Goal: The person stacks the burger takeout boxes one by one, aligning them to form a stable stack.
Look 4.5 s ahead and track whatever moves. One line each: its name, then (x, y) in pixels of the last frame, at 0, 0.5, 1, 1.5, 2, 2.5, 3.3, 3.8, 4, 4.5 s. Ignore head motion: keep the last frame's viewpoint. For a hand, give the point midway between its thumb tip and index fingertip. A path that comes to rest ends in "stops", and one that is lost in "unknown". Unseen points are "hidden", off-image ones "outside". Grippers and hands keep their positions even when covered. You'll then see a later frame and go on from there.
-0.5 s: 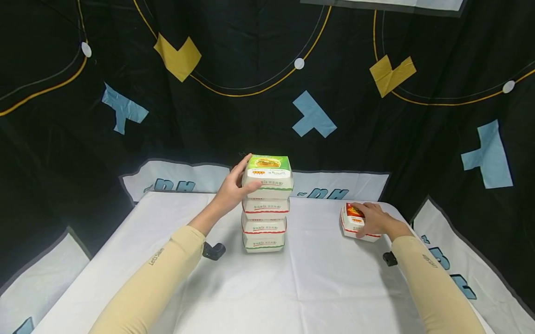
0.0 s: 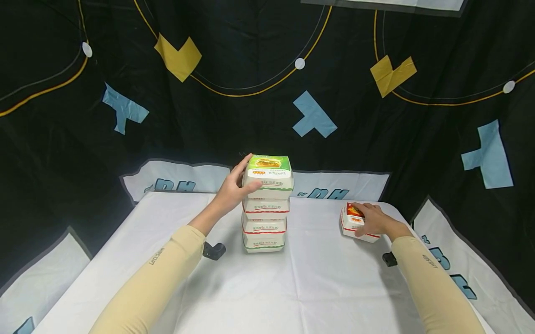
red and white burger box: (360, 223) (360, 222) (359, 220) (358, 215) (357, 212) (356, 209) (350, 199) (346, 194) (343, 192) (337, 187)
right hand: (345, 218) (344, 217) (343, 215) (343, 210) (343, 207) (341, 203) (336, 195) (330, 191) (328, 190) (322, 185)

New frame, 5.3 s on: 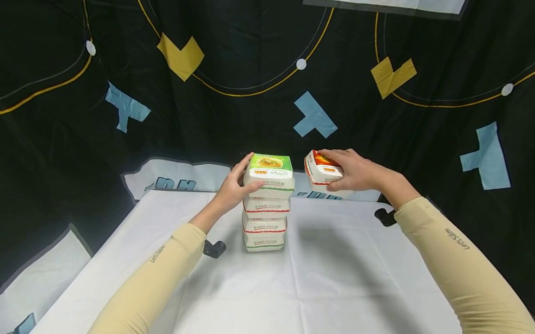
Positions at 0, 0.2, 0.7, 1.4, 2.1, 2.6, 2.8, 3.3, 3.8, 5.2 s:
red and white burger box: (328, 173) (326, 170) (322, 160) (312, 150) (297, 147) (287, 146) (282, 146) (272, 149) stops
right hand: (316, 170) (314, 168) (310, 159) (298, 147) (283, 144) (274, 143) (269, 143) (257, 146) (258, 146) (260, 149)

